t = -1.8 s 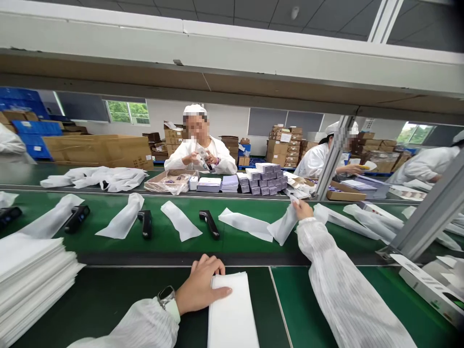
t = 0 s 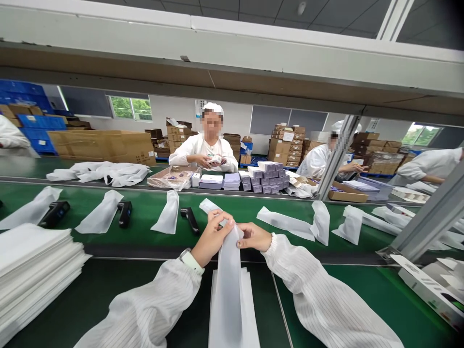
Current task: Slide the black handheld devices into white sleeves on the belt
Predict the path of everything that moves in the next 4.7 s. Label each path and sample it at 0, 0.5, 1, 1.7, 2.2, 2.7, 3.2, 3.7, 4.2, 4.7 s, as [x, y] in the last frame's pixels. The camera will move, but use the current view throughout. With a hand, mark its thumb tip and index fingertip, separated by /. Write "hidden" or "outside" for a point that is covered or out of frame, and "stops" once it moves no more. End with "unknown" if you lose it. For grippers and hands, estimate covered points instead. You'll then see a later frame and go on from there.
white sleeve: [228, 285] [265, 223] [310, 221] stops
black handheld device: [191, 219] [191, 219] [191, 219] [223, 214] hidden hidden hidden hidden hidden hidden
white sleeve: hidden [232, 300] [230, 299] [228, 276] [233, 269] [257, 227] [263, 226] stops
black handheld device: [125, 214] [125, 214] [125, 214] [125, 214] [125, 214] [125, 214] [125, 214] [125, 214] [207, 220] [229, 211]
left hand: [231, 220]/[232, 226] [232, 277]/[228, 274] [231, 267]/[230, 246] [231, 250]/[227, 256] [228, 229]/[227, 233] [226, 273]/[224, 276] [228, 268]/[228, 262] [229, 269]/[229, 280] [231, 267]/[227, 277] [225, 258]/[223, 267]
right hand: [237, 245]/[230, 239] [265, 190]/[266, 190] [233, 262]/[233, 262] [223, 214]/[228, 203] [235, 252]/[229, 243] [257, 205]/[258, 205] [228, 270]/[231, 269] [236, 283]/[234, 283] [212, 222]/[212, 219] [233, 209]/[236, 194]

